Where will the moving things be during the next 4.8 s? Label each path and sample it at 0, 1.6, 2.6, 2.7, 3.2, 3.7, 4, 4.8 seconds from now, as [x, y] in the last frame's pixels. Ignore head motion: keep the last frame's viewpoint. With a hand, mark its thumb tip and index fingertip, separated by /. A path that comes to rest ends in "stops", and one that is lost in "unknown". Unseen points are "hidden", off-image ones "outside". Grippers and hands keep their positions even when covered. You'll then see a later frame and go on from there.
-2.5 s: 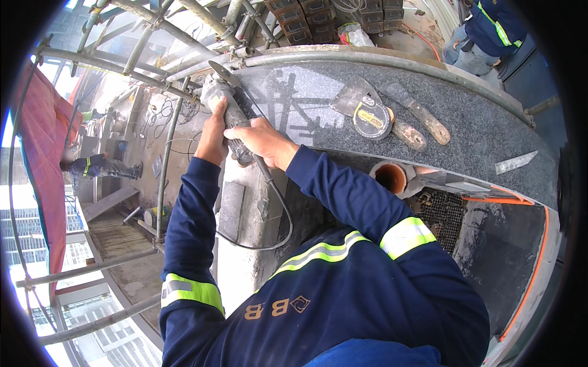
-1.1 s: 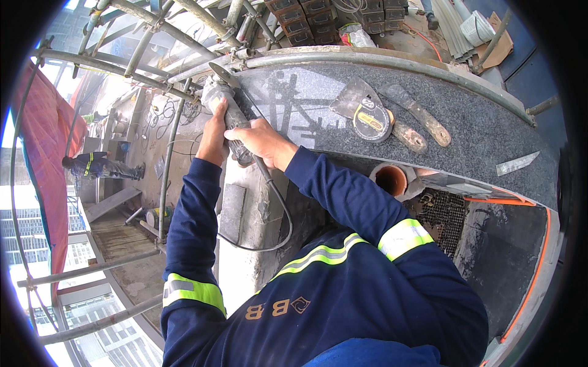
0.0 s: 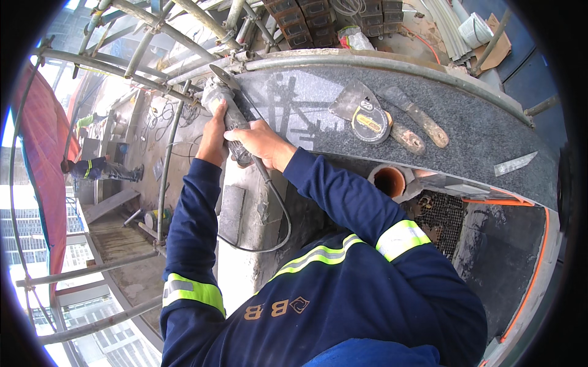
corded angle grinder: [231, 114] [234, 121] [235, 121] [235, 120] [234, 116] [242, 118] stops
left hand: [224, 102]/[236, 106] [226, 108]/[238, 114] [227, 107]/[241, 115] [227, 106]/[242, 113] [226, 103]/[238, 109] [237, 98]/[250, 108] stops
right hand: [226, 133]/[228, 141] [230, 142]/[231, 149] [232, 144]/[232, 150] [233, 144]/[233, 149] [230, 137]/[231, 144] [240, 132]/[242, 139] [246, 134]/[246, 141] [246, 129]/[246, 138]

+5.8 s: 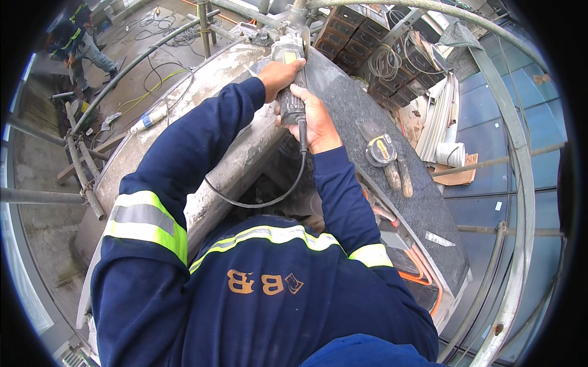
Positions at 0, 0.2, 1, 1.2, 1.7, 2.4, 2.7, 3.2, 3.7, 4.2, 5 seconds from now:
corded angle grinder: [291, 77] [292, 76] [291, 72] [291, 75] [290, 85] [291, 82] [292, 80] [291, 84] [291, 90] [292, 85] [292, 93]
left hand: [304, 61]/[296, 77] [304, 59]/[297, 74] [304, 56]/[299, 72] [305, 59]/[300, 75] [304, 67]/[295, 84] [305, 62]/[295, 82] [305, 62]/[295, 82] [305, 66]/[295, 83] [304, 71]/[294, 86] [306, 68]/[296, 85] [305, 77]/[294, 91]
right hand: [294, 86]/[282, 92] [294, 84]/[282, 89] [294, 79]/[284, 83] [294, 85]/[283, 86] [293, 95]/[281, 101] [294, 91]/[283, 94] [294, 89]/[283, 92] [293, 94]/[282, 100] [294, 99]/[282, 104] [296, 94]/[283, 100] [293, 104]/[284, 109]

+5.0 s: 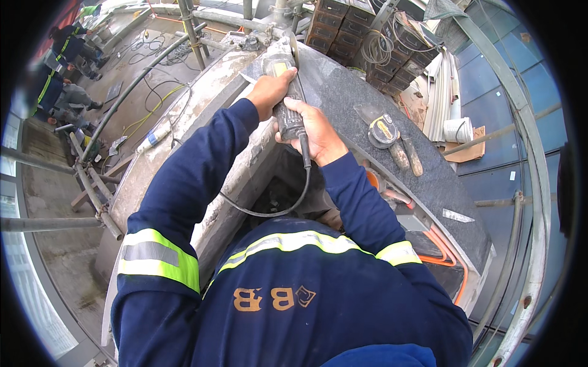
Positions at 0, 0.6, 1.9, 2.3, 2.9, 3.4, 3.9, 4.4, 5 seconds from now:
corded angle grinder: [286, 90] [285, 88] [288, 92] [288, 96] [291, 107] [291, 100] [293, 108] stops
left hand: [296, 72]/[288, 89] [296, 67]/[291, 86] [298, 72]/[289, 92] [299, 75]/[291, 93] [300, 83]/[293, 101] [301, 78]/[295, 97] [304, 84]/[297, 104] stops
right hand: [287, 99]/[280, 106] [288, 97]/[279, 103] [292, 103]/[281, 107] [291, 106]/[281, 111] [295, 116]/[286, 123] [296, 108]/[286, 116] [299, 119]/[290, 125] stops

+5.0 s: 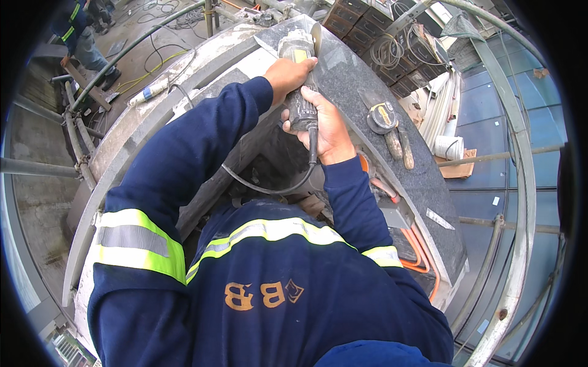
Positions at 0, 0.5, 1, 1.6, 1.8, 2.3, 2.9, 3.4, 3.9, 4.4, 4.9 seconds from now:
corded angle grinder: [300, 79] [299, 88] [301, 83] [300, 96] [299, 95] [298, 92] [299, 99] [299, 95] [300, 99] [300, 96] [301, 101]
left hand: [316, 58]/[304, 76] [314, 67]/[299, 86] [319, 63]/[304, 80] [315, 74]/[300, 93] [314, 76]/[298, 94] [314, 72]/[300, 90] [314, 79]/[301, 97] stops
right hand: [306, 88]/[294, 92] [304, 101]/[294, 105] [306, 92]/[293, 98] [305, 110]/[294, 115] [304, 110]/[292, 114] [303, 105]/[292, 109] [303, 114]/[291, 118] [303, 109]/[292, 114] [305, 115]/[292, 119] [304, 109]/[293, 115] [304, 116]/[293, 121]

